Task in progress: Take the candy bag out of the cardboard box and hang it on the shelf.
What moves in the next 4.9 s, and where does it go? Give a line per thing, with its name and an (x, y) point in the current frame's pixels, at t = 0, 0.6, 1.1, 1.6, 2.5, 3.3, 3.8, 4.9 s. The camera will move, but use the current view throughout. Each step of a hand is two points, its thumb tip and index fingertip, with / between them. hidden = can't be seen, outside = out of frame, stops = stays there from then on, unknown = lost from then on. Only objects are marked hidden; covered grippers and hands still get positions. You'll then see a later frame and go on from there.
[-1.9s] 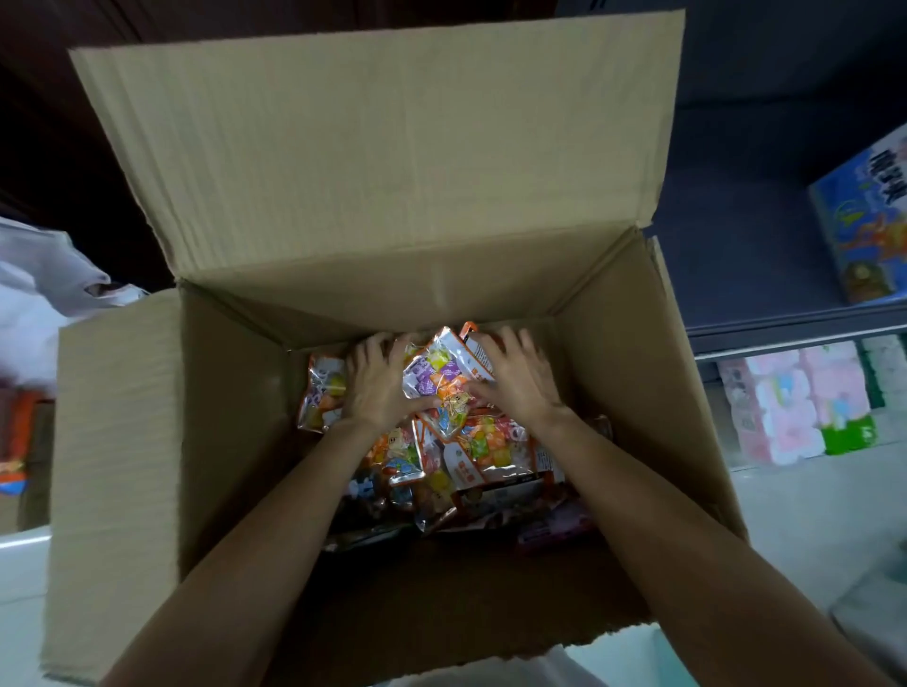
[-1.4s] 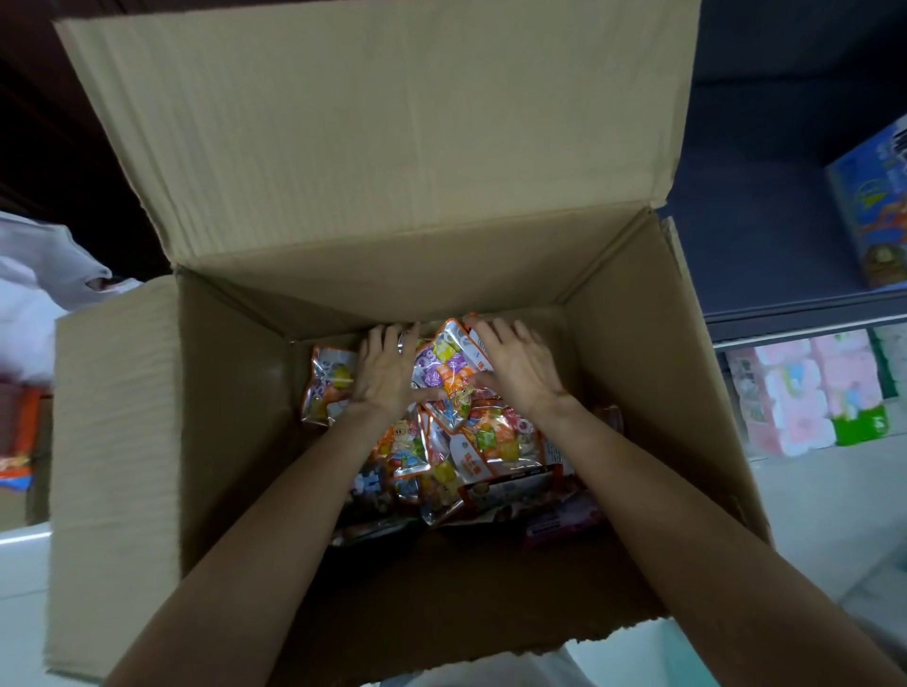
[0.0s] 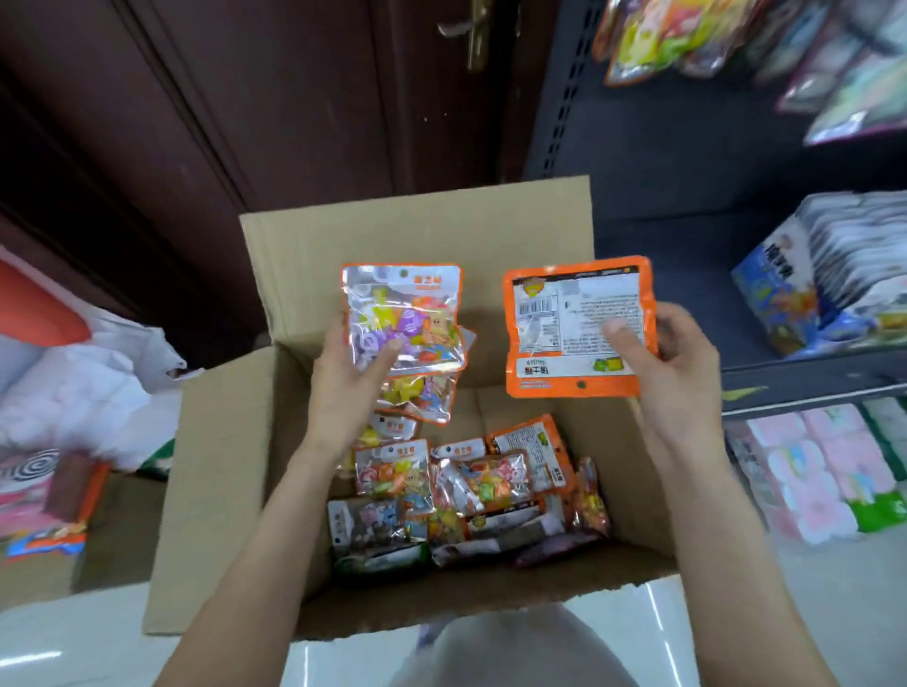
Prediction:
orange-edged candy bag, red and yellow sweets: (581, 326) (600, 283) (711, 293) (876, 143) outside outside outside hidden
orange-edged candy bag, purple and yellow sweets: (402, 317) (466, 306) (618, 275) (801, 190) (622, 158) (864, 141) (828, 107) outside
orange-edged candy bag, yellow, green and red sweets: (418, 394) (477, 398) (634, 408) (769, 333) (604, 278) (705, 270) (692, 244) (830, 208)
left hand: (406, 336)/(381, 315) (470, 329)/(410, 249) (615, 311)/(598, 194) (778, 221)/(824, 141) (585, 186)/(572, 140) (756, 199)/(812, 52) (739, 131)/(785, 2) (766, 242)/(776, 75)
right hand: (604, 318)/(624, 300) (620, 315)/(600, 320) (745, 267)/(777, 240) outside (696, 92)/outside (833, 179)/outside (817, 147)/outside (831, 234)/outside

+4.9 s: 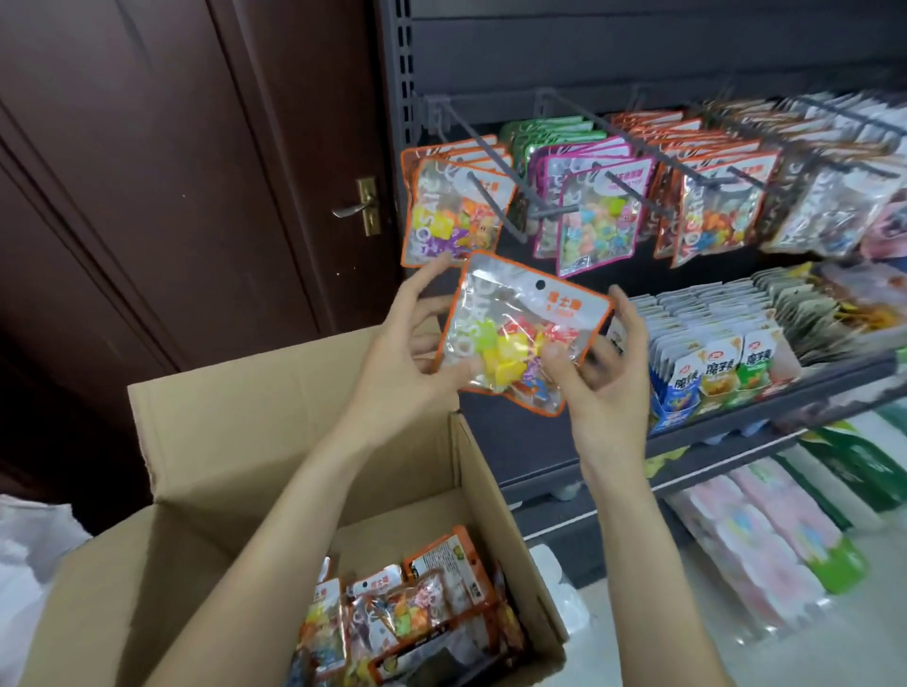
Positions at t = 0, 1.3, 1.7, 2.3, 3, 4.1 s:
orange-edged candy bag, yellow, green and red sweets: (522, 333) (501, 265) (463, 211) stops
left hand: (488, 360)/(456, 262) (469, 290)/(455, 213) (442, 244)/(426, 174) (329, 491)/(337, 471) (336, 618)/(323, 555) (271, 498)/(259, 500)
right hand: (543, 347)/(603, 290) (513, 267)/(527, 230) (458, 245)/(480, 194) (408, 467)/(397, 458) (386, 616)/(384, 558) (407, 489)/(422, 487)

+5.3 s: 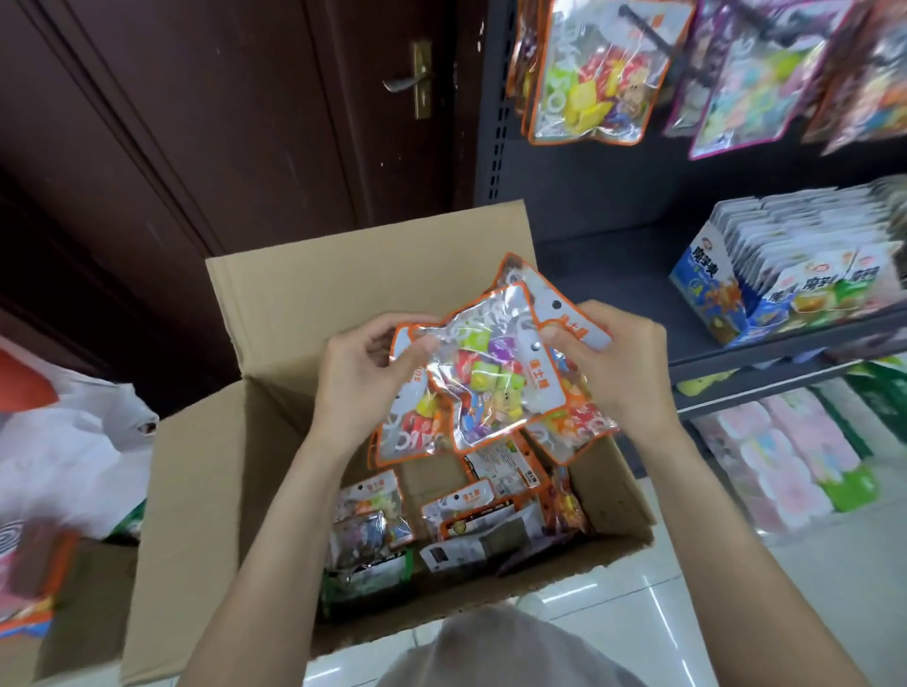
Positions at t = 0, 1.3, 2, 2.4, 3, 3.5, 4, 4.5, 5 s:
orange-edged candy bag, orange and green sweets: (560, 323) (722, 158) (750, 115) (727, 125) (706, 33) (706, 33) (706, 33) hidden hidden
orange-edged candy bag, orange, yellow and green sweets: (570, 422) (617, 283) (637, 272) (628, 253) (713, 223) (819, 164) (764, 123) (650, 82) (682, 53)
orange-edged candy bag, green, purple and red sweets: (493, 368) (613, 186) (606, 192) (597, 172) (727, 140) (736, 234) (697, 235) (632, 188) (586, 251)
orange-edged candy bag, orange and yellow sweets: (411, 408) (520, 350) (530, 323) (527, 302) (561, 263) (627, 257) (598, 244) (544, 202) (499, 303)
left hand: (439, 335)/(438, 318) (530, 274)/(518, 277) (557, 257)/(545, 259) (552, 242)/(540, 242) (624, 201)/(606, 196) (691, 175)/(671, 172) (634, 140)/(633, 150) (595, 83)/(576, 107) (537, 221)/(531, 220)
right hand: (547, 323)/(553, 332) (707, 175)/(705, 178) (727, 68)/(785, 24) (712, 72)/(756, 33) (709, 88)/(706, 65) (794, 128)/(791, 151) (767, 119)/(745, 83) (634, 85)/(657, 36) (646, 136)/(684, 77)

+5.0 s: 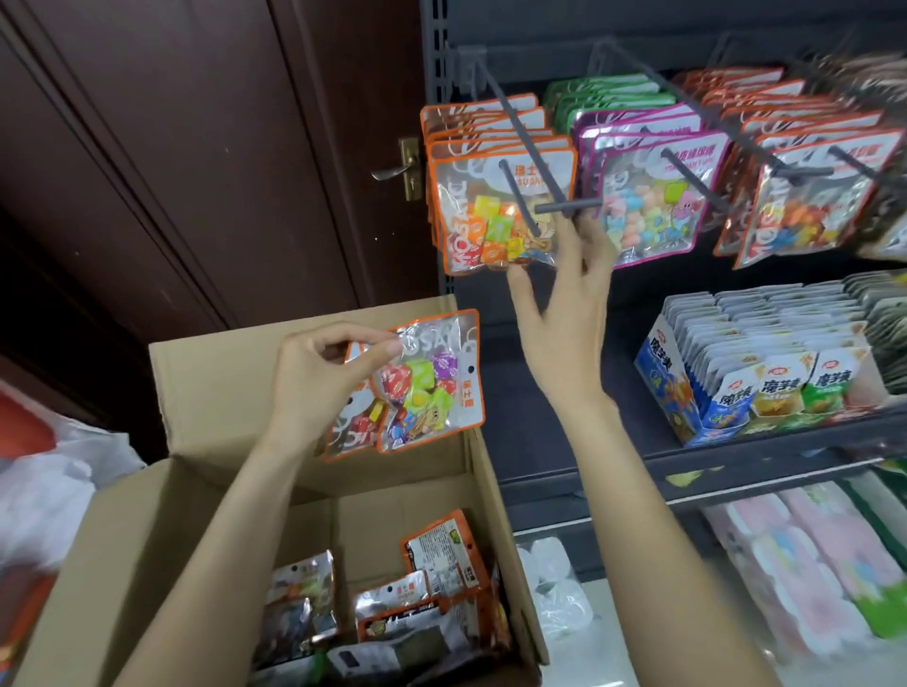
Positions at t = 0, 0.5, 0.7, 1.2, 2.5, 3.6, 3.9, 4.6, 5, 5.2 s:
orange-edged candy bag, green, purple and red sweets: (422, 382) (525, 340) (540, 329) (542, 271) (495, 215) (507, 202) (507, 202) hidden hidden hidden
orange-edged candy bag, orange and yellow sweets: (354, 422) (464, 391) (459, 363) (460, 362) (474, 337) (566, 368) (573, 352) (553, 304) (567, 316) (549, 292)
orange-edged candy bag, yellow and purple sweets: hidden hidden hidden (441, 417) (433, 382) (528, 287) (539, 264) (507, 210) (456, 201) (456, 201)
left hand: (401, 341)/(396, 340) (491, 354)/(465, 276) (456, 337)/(432, 262) (441, 303)/(441, 281) (453, 250)/(459, 283) (478, 303)/(490, 281) (482, 273)/(460, 224) (472, 234)/(460, 152) (424, 231)/(424, 194) (461, 250)/(435, 205)
right hand: (517, 262)/(552, 210) (541, 358)/(536, 346) (554, 350)/(569, 333) (554, 279)/(629, 207) (506, 221)/(544, 192) (582, 362)/(592, 327) (591, 347)/(606, 301) (559, 294)/(599, 230) (580, 314)/(645, 226) (560, 284)/(622, 202)

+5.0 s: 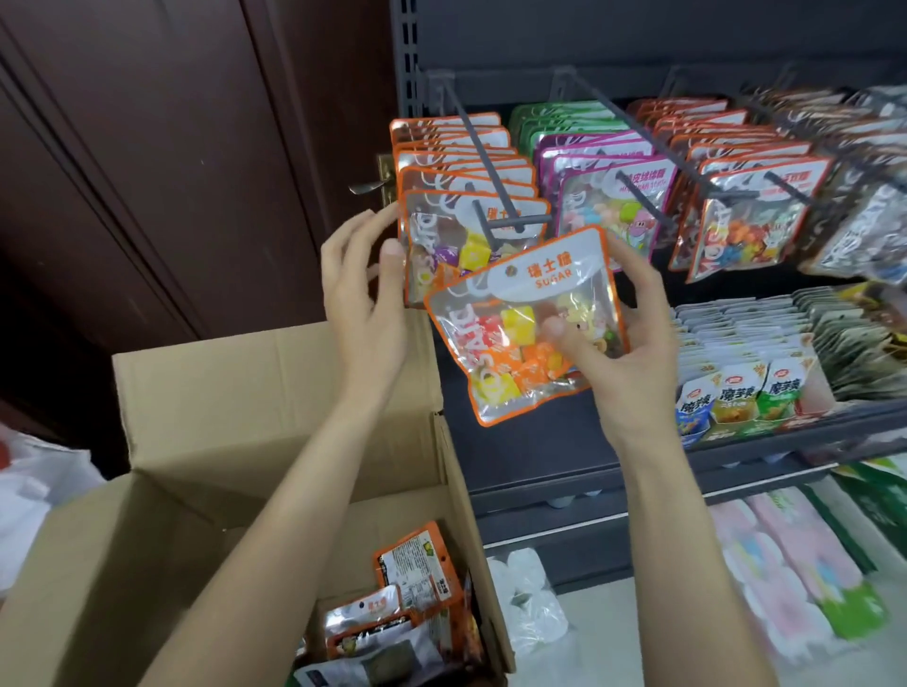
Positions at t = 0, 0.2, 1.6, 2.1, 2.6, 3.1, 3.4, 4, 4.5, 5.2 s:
orange-edged candy bag, orange and yellow sweets: (527, 326) (509, 302) (489, 248) (479, 227) (482, 261) stops
orange-edged candy bag, purple and orange sweets: hidden hidden hidden hidden hidden hidden hidden (369, 542) (305, 470) (349, 462)
white and pink chocolate candy bag: (368, 664) (368, 664) (368, 664) (368, 664) (368, 664) (368, 664) (368, 664) (342, 559) (220, 462) (213, 477)
left hand: (390, 243)/(391, 208) (422, 262)/(397, 219) (458, 287)/(447, 219) (445, 266)/(426, 198) (354, 326)/(350, 297) (320, 610)/(320, 549) (346, 665)/(353, 591) (323, 544)/(331, 524) (275, 498)/(270, 473) (265, 513)/(220, 448)
right hand: (538, 323)/(595, 240) (520, 295)/(575, 219) (467, 244)/(503, 188) (470, 259)/(498, 224) (466, 337)/(472, 294) (348, 605)/(339, 555) (395, 633)/(380, 581) (373, 545)/(378, 535) (268, 553)/(274, 519) (353, 489)/(356, 499)

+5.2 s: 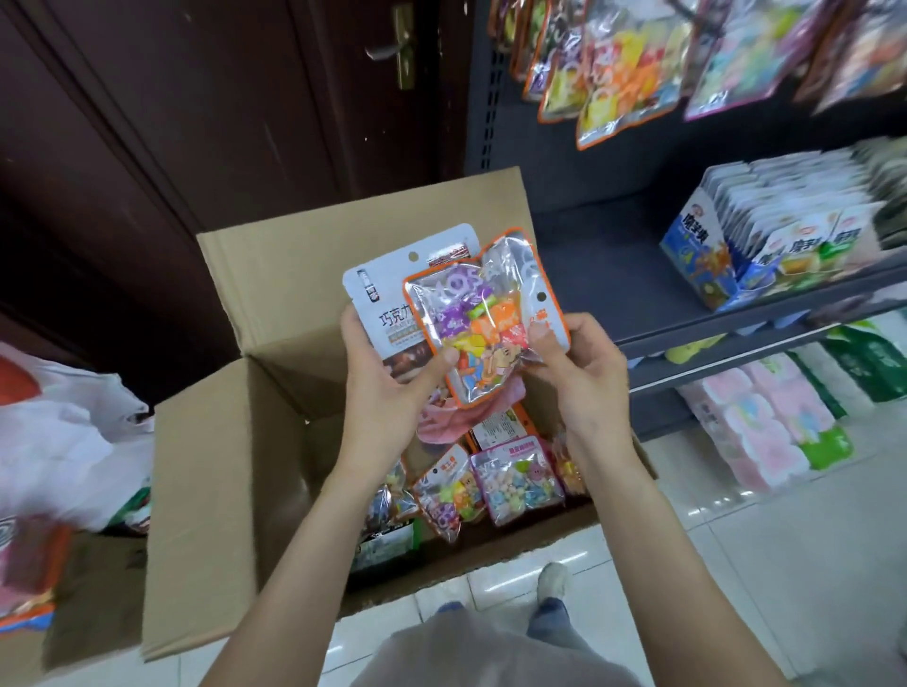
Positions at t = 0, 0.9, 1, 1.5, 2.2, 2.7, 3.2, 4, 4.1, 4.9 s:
orange-edged candy bag, purple and orange sweets: (485, 317) (657, 113) (660, 122) (597, 58) (577, 73) stops
white and pink chocolate candy bag: (404, 319) (615, 193) (621, 198) (518, 217) (864, 220) outside outside outside outside outside
left hand: (451, 353)/(389, 298) (592, 193)/(582, 61) (605, 189)/(587, 63) (502, 203)/(471, 119) (783, 218)/(825, 149) outside outside outside outside outside
right hand: (534, 324)/(533, 334) (748, 38)/(758, 3) (751, 45)/(755, 5) (659, 27)/outside (873, 239)/outside outside outside outside outside outside

